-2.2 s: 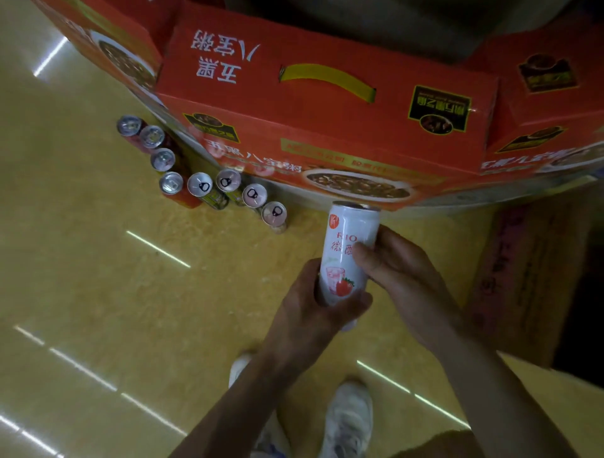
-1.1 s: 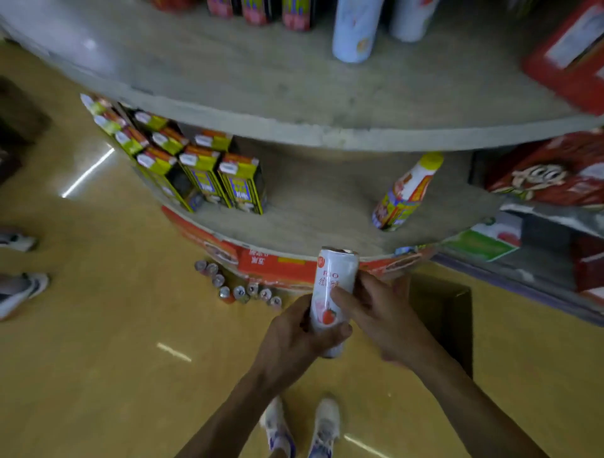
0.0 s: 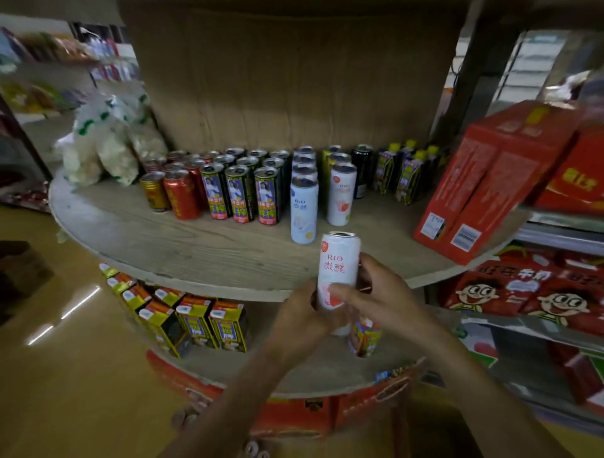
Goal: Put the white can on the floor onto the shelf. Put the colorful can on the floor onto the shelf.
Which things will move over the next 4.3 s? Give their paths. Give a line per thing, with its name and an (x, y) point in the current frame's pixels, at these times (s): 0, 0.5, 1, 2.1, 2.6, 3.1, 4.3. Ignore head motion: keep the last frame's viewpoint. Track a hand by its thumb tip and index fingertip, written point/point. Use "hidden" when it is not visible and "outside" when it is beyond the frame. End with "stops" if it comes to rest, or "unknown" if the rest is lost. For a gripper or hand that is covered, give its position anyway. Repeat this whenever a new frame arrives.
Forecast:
white RIO strawberry can: (337, 279) (352, 228) (349, 211) (347, 204) (346, 208) (346, 208) hidden
left hand: (353, 311)/(342, 289) (358, 260)/(348, 240) (355, 238)/(341, 222) (353, 232)/(326, 207) (330, 260)/(326, 244) (240, 311)/(244, 301) outside
right hand: (328, 287)/(337, 259) (346, 244)/(350, 215) (344, 228)/(348, 202) (344, 225)/(346, 209) (349, 253)/(349, 240) (272, 311)/(270, 296) outside/(264, 457)

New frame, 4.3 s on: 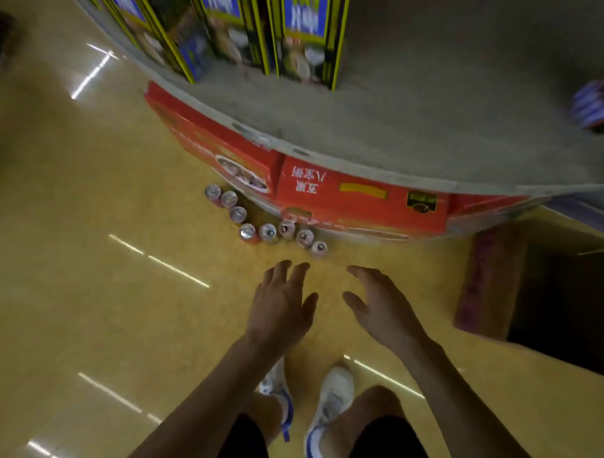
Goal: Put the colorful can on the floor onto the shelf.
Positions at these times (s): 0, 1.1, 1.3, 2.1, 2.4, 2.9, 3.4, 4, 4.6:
colorful coconut juice can: (319, 249) (318, 255) (322, 259) (321, 253) (325, 249) (330, 244) (333, 244) (330, 249) (374, 298)
left hand: (316, 293)/(307, 259) (311, 276)/(306, 251) (307, 275)/(300, 254) (317, 273)/(316, 247) (330, 270)/(326, 252) (339, 265)/(329, 245) (339, 268)/(336, 251) (336, 272)/(330, 252) (380, 337)/(369, 303)
right hand: (344, 290)/(349, 262) (320, 251)/(320, 244) (313, 269)/(317, 247) (319, 263)/(322, 240) (323, 260)/(325, 235) (323, 253)/(325, 234) (336, 246)/(332, 228) (325, 257)/(327, 238) (374, 308)/(379, 272)

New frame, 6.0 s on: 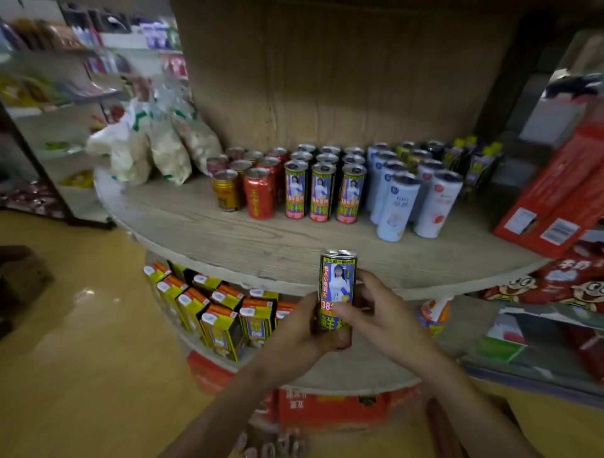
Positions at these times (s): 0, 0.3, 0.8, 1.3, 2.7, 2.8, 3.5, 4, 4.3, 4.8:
colorful coconut juice can: (336, 297) (337, 279) (353, 241) (350, 216) (352, 210) stops
left hand: (349, 334)/(340, 301) (336, 320)/(338, 287) (355, 273)/(355, 246) (354, 242)/(356, 215) (358, 233)/(349, 206) (357, 235)/(350, 205) (356, 235)/(348, 201) (349, 243)/(336, 212) (334, 256)/(333, 225) (309, 315)/(308, 288)
right hand: (331, 304)/(336, 272) (328, 296)/(340, 255) (350, 259)/(359, 225) (347, 233)/(351, 215) (359, 232)/(358, 209) (359, 231)/(357, 207) (357, 232)/(358, 210) (354, 238)/(356, 213) (358, 256)/(362, 223) (324, 316)/(325, 307)

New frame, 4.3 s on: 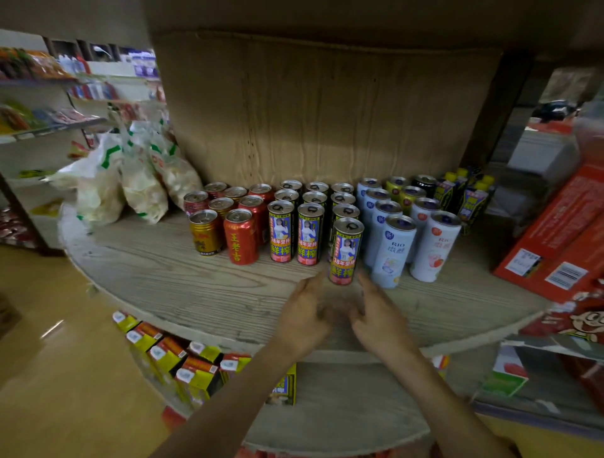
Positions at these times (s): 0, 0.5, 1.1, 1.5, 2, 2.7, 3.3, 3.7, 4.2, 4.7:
left hand: (325, 311)/(323, 273) (298, 393)/(296, 353) outside outside outside outside outside outside outside outside
right hand: (352, 309)/(355, 270) (315, 391)/(316, 375) outside outside outside outside outside outside outside outside

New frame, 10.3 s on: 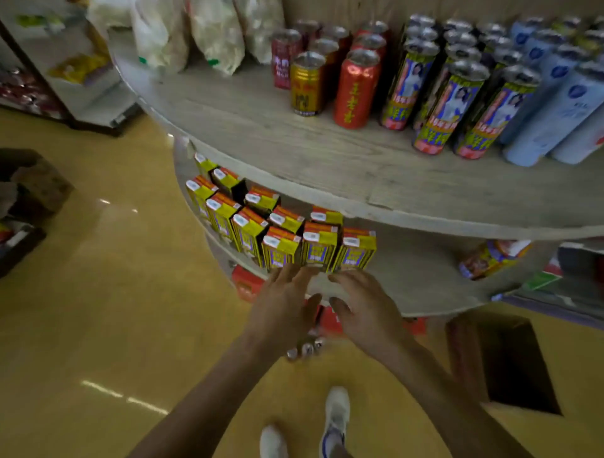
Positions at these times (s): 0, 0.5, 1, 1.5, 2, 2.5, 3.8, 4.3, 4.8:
colorful coconut juice can: (319, 344) (319, 344) (319, 344) (319, 344) (320, 349) (322, 360) (320, 357) (313, 357) (315, 355)
left hand: (316, 299)/(316, 275) (315, 360)/(312, 333) (324, 375)/(317, 356) (322, 366)/(316, 349) (320, 373)/(315, 356) (325, 372)/(316, 355) (329, 367)/(322, 356) (322, 365)/(315, 356) (326, 370)/(317, 355)
right hand: (332, 298)/(327, 275) (330, 356)/(330, 334) (326, 366)/(328, 350) (324, 356)/(325, 340) (315, 353)/(321, 340) (320, 356)/(324, 352) (320, 342)/(313, 340) (312, 347)/(308, 342) (316, 352)/(311, 347)

